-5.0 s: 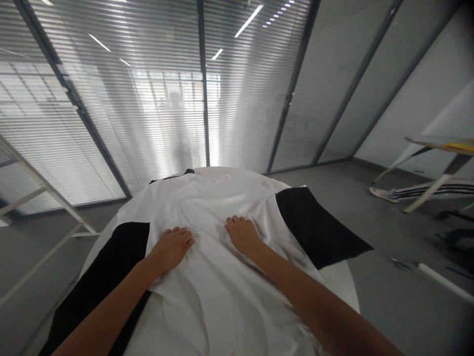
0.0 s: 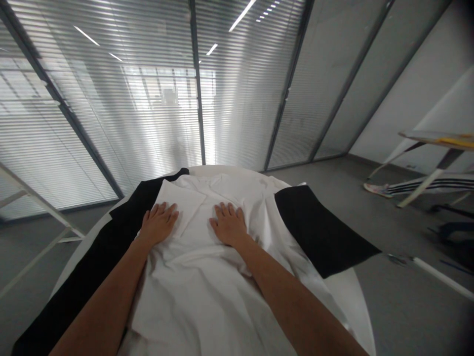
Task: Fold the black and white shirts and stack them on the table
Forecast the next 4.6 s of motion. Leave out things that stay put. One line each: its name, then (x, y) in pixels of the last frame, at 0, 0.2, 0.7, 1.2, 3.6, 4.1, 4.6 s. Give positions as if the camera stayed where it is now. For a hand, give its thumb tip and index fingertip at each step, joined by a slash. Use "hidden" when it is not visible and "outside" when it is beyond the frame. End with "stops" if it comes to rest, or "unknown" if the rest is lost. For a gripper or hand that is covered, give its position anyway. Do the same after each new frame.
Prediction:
white T-shirt: (211, 265) (211, 265) (210, 265) (209, 265) (219, 261) stops
left hand: (175, 214)/(174, 205) (164, 213)/(160, 204) (155, 208)/(154, 202) (143, 207)/(148, 206) (184, 217)/(183, 205) stops
right hand: (212, 219)/(216, 206) (212, 219)/(215, 206) (211, 219)/(214, 207) (207, 223)/(207, 211) (279, 191)/(282, 194) (271, 184)/(269, 180) (264, 169)/(258, 164)

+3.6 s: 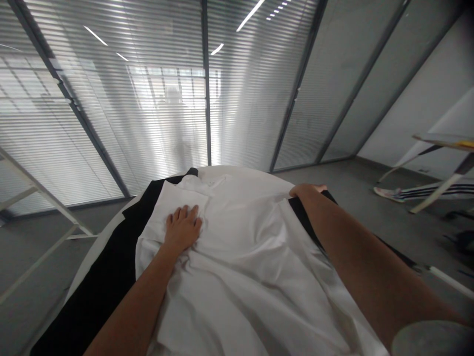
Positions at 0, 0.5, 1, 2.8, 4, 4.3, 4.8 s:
right hand: (295, 194)/(298, 197) (286, 187)/(284, 183) (281, 171)/(273, 165) (263, 182)/(265, 179) (266, 196)/(265, 191) (266, 196)/(268, 189) (270, 202)/(262, 194)

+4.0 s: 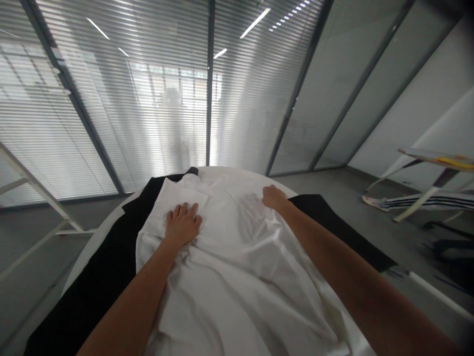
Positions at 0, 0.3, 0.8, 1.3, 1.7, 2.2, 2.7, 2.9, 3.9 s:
white T-shirt: (228, 265) (228, 266) (226, 264) (226, 264) (222, 266) (219, 267) (221, 265) stops
left hand: (198, 217)/(197, 205) (197, 218)/(196, 205) (197, 216)/(198, 206) (200, 212)/(203, 206) (206, 206)/(211, 200) (210, 216)/(215, 215) (218, 205)/(215, 201) (226, 202)/(219, 196) (216, 195)/(212, 195)
right hand: (264, 198)/(263, 193) (264, 198)/(266, 191) (268, 203)/(260, 196) (256, 199)/(246, 188) (233, 222)/(221, 210) (227, 232)/(217, 232) (228, 237)/(220, 237) (231, 238)/(218, 231) (234, 237)/(238, 238)

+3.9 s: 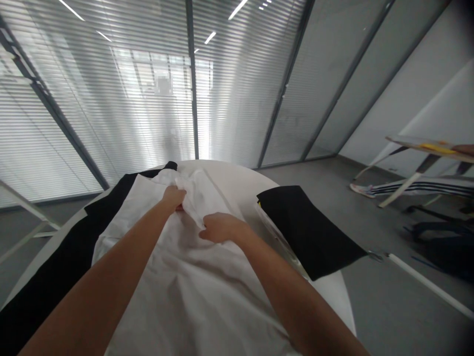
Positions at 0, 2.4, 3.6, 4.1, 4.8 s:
white T-shirt: (189, 263) (162, 261) (199, 257) stops
left hand: (190, 191)/(187, 191) (126, 220)/(117, 224) (182, 200)/(182, 197) (183, 198)/(184, 187) (182, 218)/(185, 200)
right hand: (201, 236)/(208, 235) (194, 211)/(189, 206) unknown

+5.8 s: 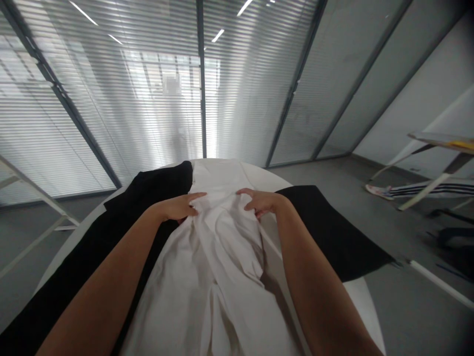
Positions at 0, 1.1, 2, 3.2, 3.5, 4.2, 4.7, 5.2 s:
white T-shirt: (216, 252) (216, 245) (216, 262) (223, 269) (223, 266) (224, 266) (228, 274) (232, 284)
left hand: (199, 214)/(205, 197) (203, 231)/(205, 215) (190, 271)/(201, 242) (189, 239)/(190, 237) (196, 233)/(188, 229) (186, 221)/(187, 223) (199, 252)/(187, 229) (183, 348)/(215, 278)
right hand: (246, 211)/(239, 195) (225, 246)/(230, 242) (261, 296)/(246, 279) (269, 313)/(241, 289) (234, 292)/(231, 268) (252, 294)/(232, 272) (243, 262)/(230, 243) (241, 260)/(230, 240)

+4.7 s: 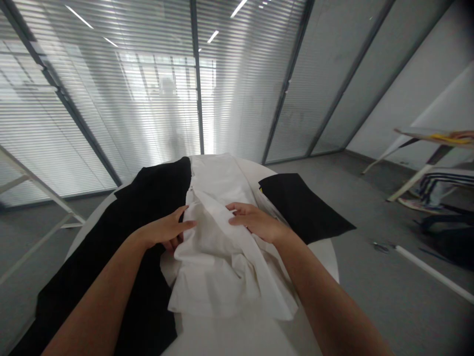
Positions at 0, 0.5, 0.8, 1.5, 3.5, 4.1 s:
white T-shirt: (221, 237) (222, 239) (219, 238) (216, 235) (218, 247) (219, 253)
left hand: (198, 222)/(188, 209) (188, 271)/(210, 237) (168, 249)/(187, 244) (220, 237)/(221, 242) (201, 242)/(204, 252) (204, 214)/(199, 204)
right hand: (231, 224)/(222, 214) (229, 222)/(222, 212) (233, 214)/(225, 202) (233, 198)/(236, 192) (243, 217)/(246, 225) (235, 215)/(234, 204)

